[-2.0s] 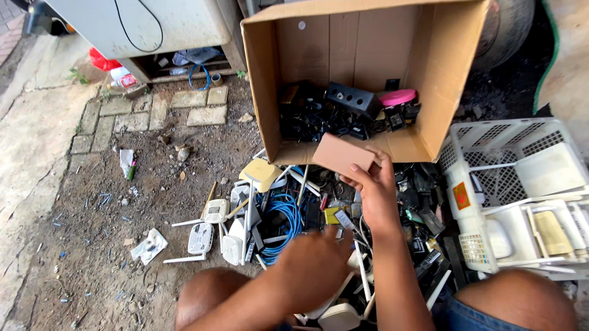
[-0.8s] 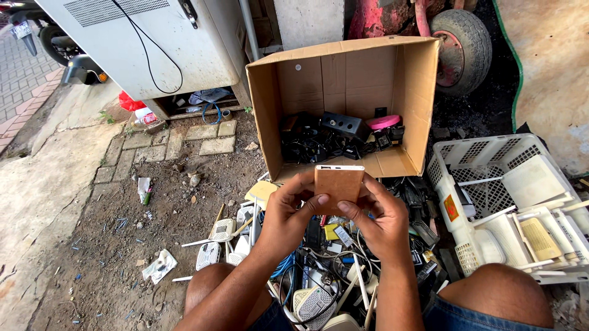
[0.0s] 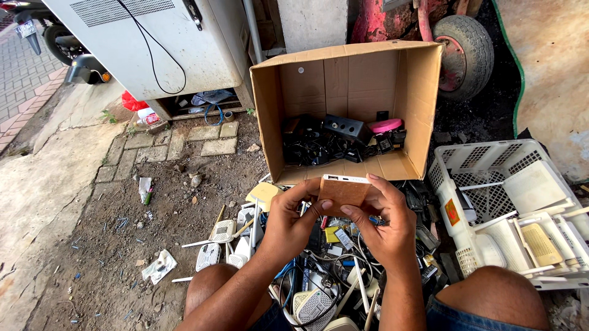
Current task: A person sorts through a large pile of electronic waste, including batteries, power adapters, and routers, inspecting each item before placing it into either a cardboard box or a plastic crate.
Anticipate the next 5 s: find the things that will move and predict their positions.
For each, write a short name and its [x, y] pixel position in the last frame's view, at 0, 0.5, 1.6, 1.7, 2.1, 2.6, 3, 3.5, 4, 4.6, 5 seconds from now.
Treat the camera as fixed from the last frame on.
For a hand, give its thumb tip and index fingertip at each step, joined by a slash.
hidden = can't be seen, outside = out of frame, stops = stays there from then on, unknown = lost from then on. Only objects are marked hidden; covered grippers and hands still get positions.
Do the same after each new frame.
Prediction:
rose-gold power bank: [343, 194] [345, 183] [334, 185] [335, 186] [348, 181] [350, 182] [350, 181] [350, 181] [348, 178] [320, 174] [328, 181]
left hand: [330, 198]/[335, 182] [355, 227]/[317, 161] [316, 190]/[339, 181] [317, 190]/[342, 181] [342, 214]/[351, 193] [345, 222]/[354, 190] [347, 221]/[354, 191] [347, 221]/[354, 193] [348, 215]/[332, 167] [306, 185]/[330, 174] [311, 185]/[339, 178]
right hand: [348, 207]/[372, 175] [350, 201]/[359, 192] [352, 206]/[357, 185] [352, 207]/[359, 184] [364, 202]/[375, 179] [367, 202]/[378, 179] [366, 202]/[378, 179] [366, 202]/[378, 179] [361, 201]/[377, 181] [324, 209]/[337, 185] [333, 218]/[353, 173]

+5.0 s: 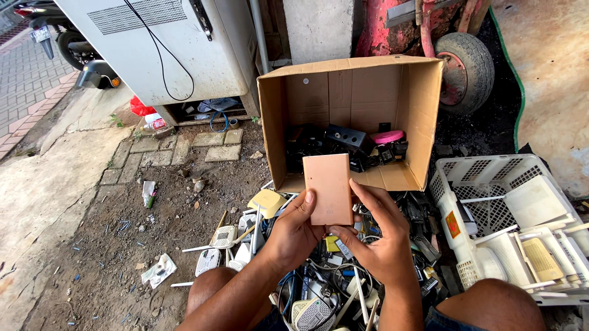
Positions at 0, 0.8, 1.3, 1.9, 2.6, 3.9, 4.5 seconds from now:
rose-gold power bank: [329, 189] [331, 191] [330, 191] [329, 189] [370, 163] [492, 268] [473, 267]
left hand: [312, 193]/[339, 187] [313, 197]/[336, 188] [313, 196]/[339, 189] [316, 195]/[332, 183] [348, 235]/[342, 230] [293, 258]/[295, 248] [294, 272]/[298, 255]
right hand: [333, 225]/[353, 181] [334, 224]/[356, 184] [334, 225]/[356, 184] [335, 228]/[355, 182] [368, 190]/[368, 169] [504, 282]/[505, 278] [485, 288]/[480, 288]

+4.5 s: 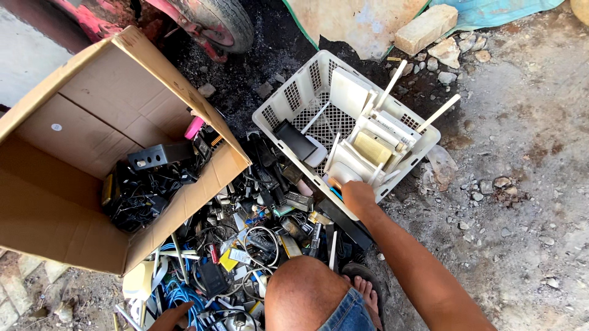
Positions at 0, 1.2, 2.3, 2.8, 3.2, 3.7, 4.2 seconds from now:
black power adapter with label: [299, 201] [299, 201] [100, 272] [141, 270] [139, 273] [140, 268] [135, 271]
left hand: [200, 326]/[198, 300] outside/[213, 317] outside outside outside outside outside/[65, 329]
right hand: [350, 197]/[349, 199] [296, 206]/[299, 189] outside/[8, 294] outside/[79, 271] outside/[75, 269] [95, 327]/[79, 268] outside/[56, 274]

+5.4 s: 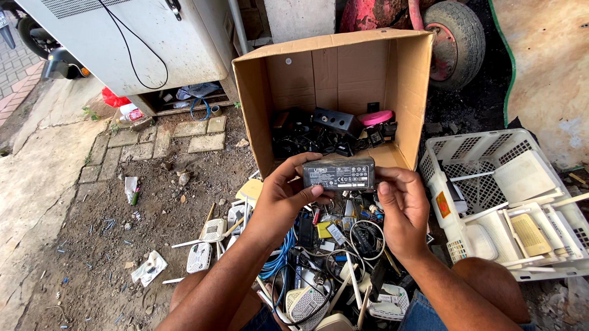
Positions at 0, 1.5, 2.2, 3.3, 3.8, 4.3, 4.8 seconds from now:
black power adapter with label: [339, 175] [345, 174] [348, 175] [349, 175] [346, 182] [344, 186] [336, 189]
left hand: [322, 187]/[321, 156] [327, 186]/[325, 154] [331, 189]/[325, 160] [333, 193]/[326, 169] [324, 195]/[326, 173] [339, 199]/[330, 163] [326, 184]/[315, 173]
right hand: [385, 185]/[383, 174] [390, 178]/[386, 175] [390, 184]/[387, 177] [391, 182]/[387, 176] [374, 194]/[368, 167] [362, 201]/[377, 183] [348, 206]/[353, 180]

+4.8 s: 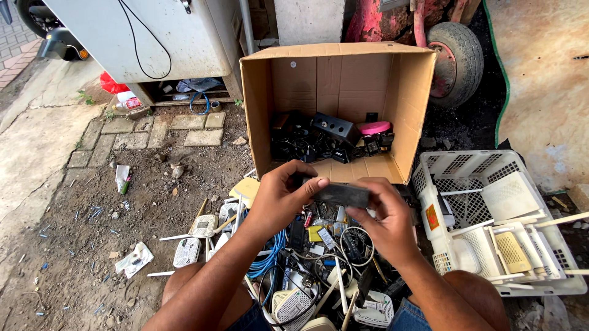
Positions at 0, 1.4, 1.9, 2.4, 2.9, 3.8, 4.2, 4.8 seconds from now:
black power adapter with label: [337, 193] [285, 134] hidden hidden hidden hidden hidden hidden
flat yellow battery: [316, 234] [316, 234] [316, 234] [316, 234] [316, 237] [317, 243] [293, 190] [342, 200]
right hand: [347, 210]/[354, 185] [285, 134]/[286, 137] [291, 160]/[291, 155] [327, 214]/[326, 212] [320, 242]/[309, 230] [322, 244]/[315, 235] [295, 189]/[292, 173] [368, 191]/[361, 180]

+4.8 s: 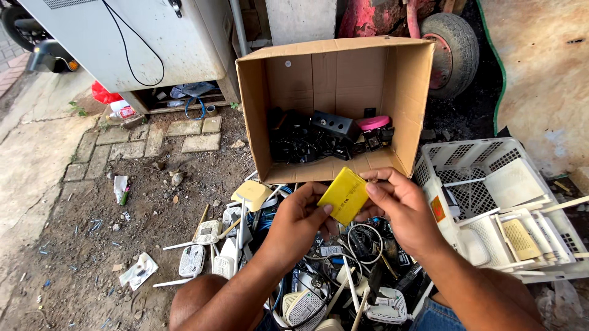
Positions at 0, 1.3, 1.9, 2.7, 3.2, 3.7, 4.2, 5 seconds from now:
left hand: [329, 206]/[336, 195] [358, 216]/[361, 204] [349, 209]/[349, 198] [337, 197]/[344, 184] stops
right hand: [371, 185]/[362, 175] [372, 207]/[366, 190] [377, 199]/[375, 183] [367, 210]/[370, 183] [367, 212]/[371, 183] stops

